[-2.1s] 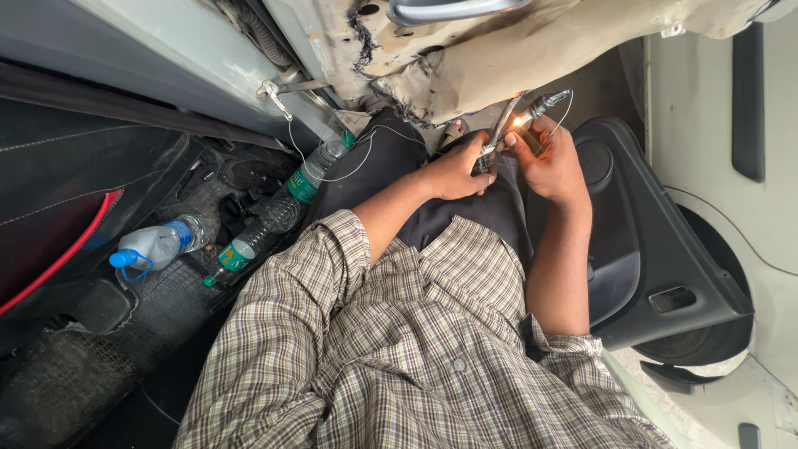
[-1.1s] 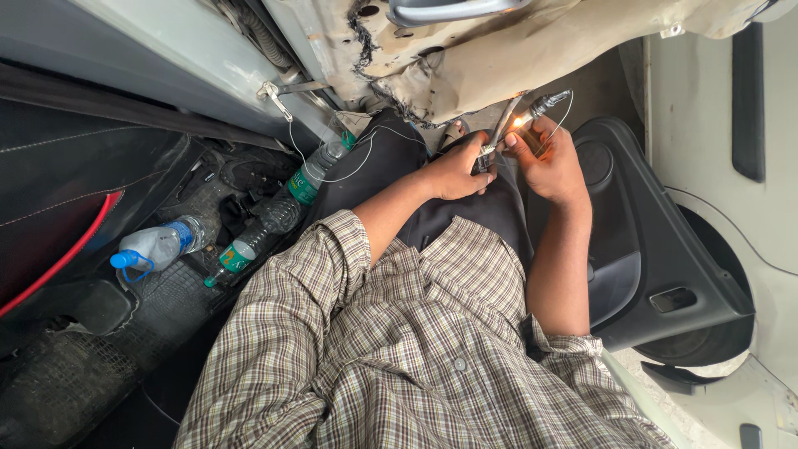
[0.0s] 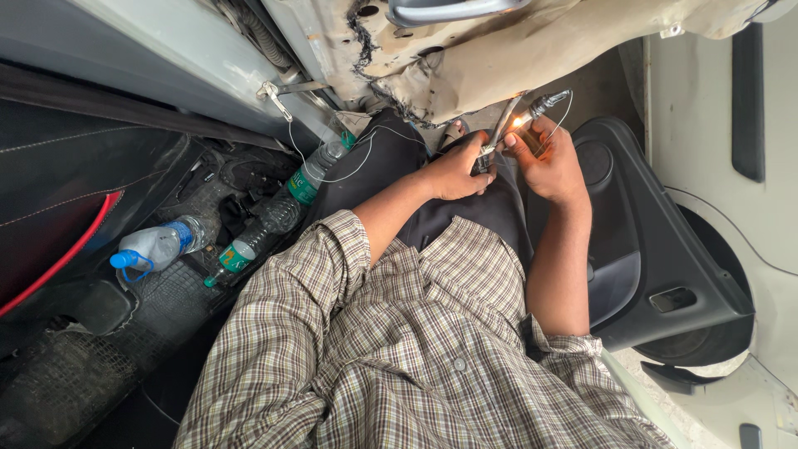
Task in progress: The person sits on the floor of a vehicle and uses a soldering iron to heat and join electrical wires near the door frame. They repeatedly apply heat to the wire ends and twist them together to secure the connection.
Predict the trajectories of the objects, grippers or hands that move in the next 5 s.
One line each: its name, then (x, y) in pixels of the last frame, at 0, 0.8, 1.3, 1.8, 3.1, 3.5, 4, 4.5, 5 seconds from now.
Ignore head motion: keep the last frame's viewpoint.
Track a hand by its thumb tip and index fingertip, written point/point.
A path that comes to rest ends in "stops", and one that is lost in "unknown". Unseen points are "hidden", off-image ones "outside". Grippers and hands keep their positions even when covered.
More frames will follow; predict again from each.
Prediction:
test light probe with white lead: (530, 114) (530, 113) (530, 113) (531, 113) (532, 113) (527, 116) (527, 112) (520, 116) (514, 117)
left hand: (491, 180)/(493, 152) (496, 179)/(496, 151) (499, 179)/(496, 151) (494, 178)/(495, 151) (497, 177)/(496, 147) (495, 181)/(496, 149) (499, 179)/(491, 152) (496, 178)/(485, 147) (489, 179)/(473, 152)

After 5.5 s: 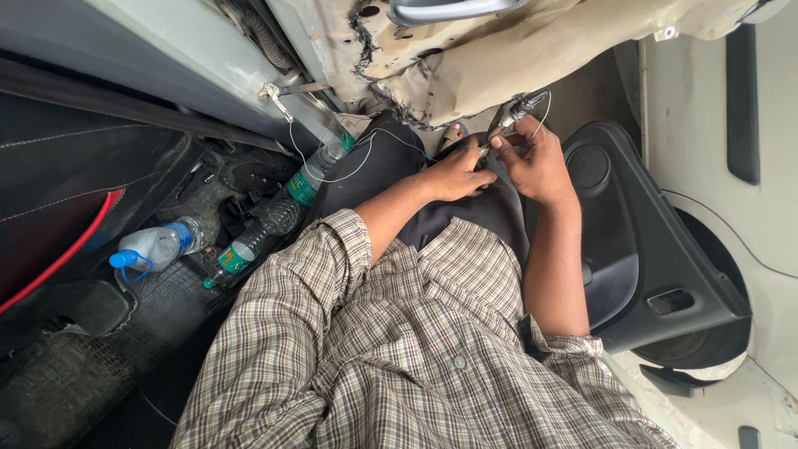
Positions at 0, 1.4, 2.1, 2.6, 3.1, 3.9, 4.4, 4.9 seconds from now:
left hand: (493, 178)/(472, 141) (495, 181)/(488, 137) (493, 178)/(482, 155) (495, 181)/(483, 147) (493, 180)/(485, 147) (496, 179)/(481, 149) (495, 179)/(483, 153) (494, 182)/(480, 145)

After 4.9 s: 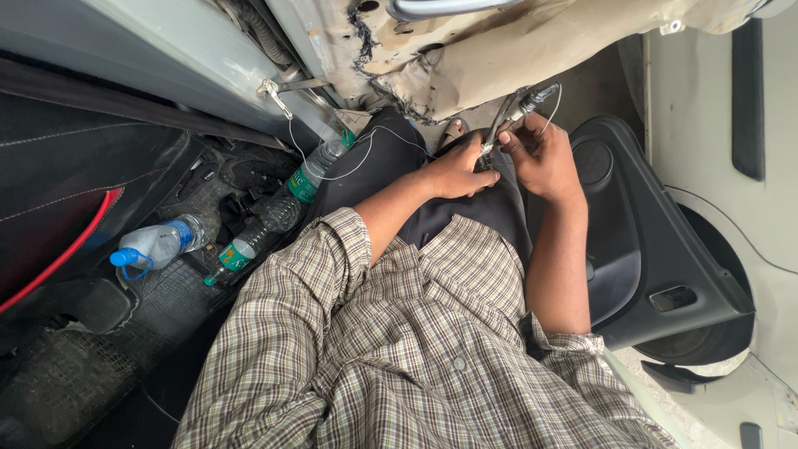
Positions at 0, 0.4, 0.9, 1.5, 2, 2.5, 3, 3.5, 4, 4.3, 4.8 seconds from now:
left hand: (498, 180)/(484, 142) (494, 176)/(484, 147) (493, 179)/(485, 142) (493, 177)/(482, 151) (493, 175)/(488, 144) (495, 174)/(482, 143) (491, 177)/(483, 157) (496, 176)/(487, 154) (495, 174)/(487, 158) (496, 175)/(486, 158) (494, 177)/(485, 151)

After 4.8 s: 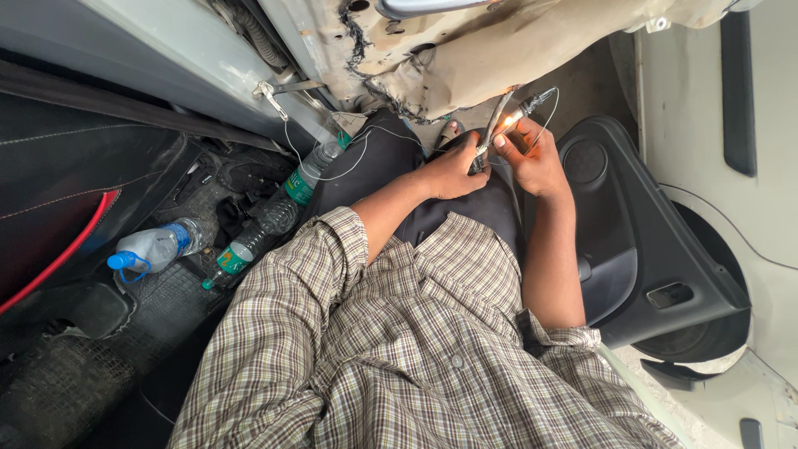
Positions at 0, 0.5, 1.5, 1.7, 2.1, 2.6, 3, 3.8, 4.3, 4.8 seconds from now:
left hand: (488, 175)/(479, 151) (489, 173)/(481, 145) (490, 175)/(484, 150) (492, 174)/(482, 148) (489, 173)/(476, 148) (490, 178)/(477, 140) (490, 177)/(478, 143) (475, 172)/(479, 149) (485, 170)/(478, 146) (484, 163)/(474, 133)

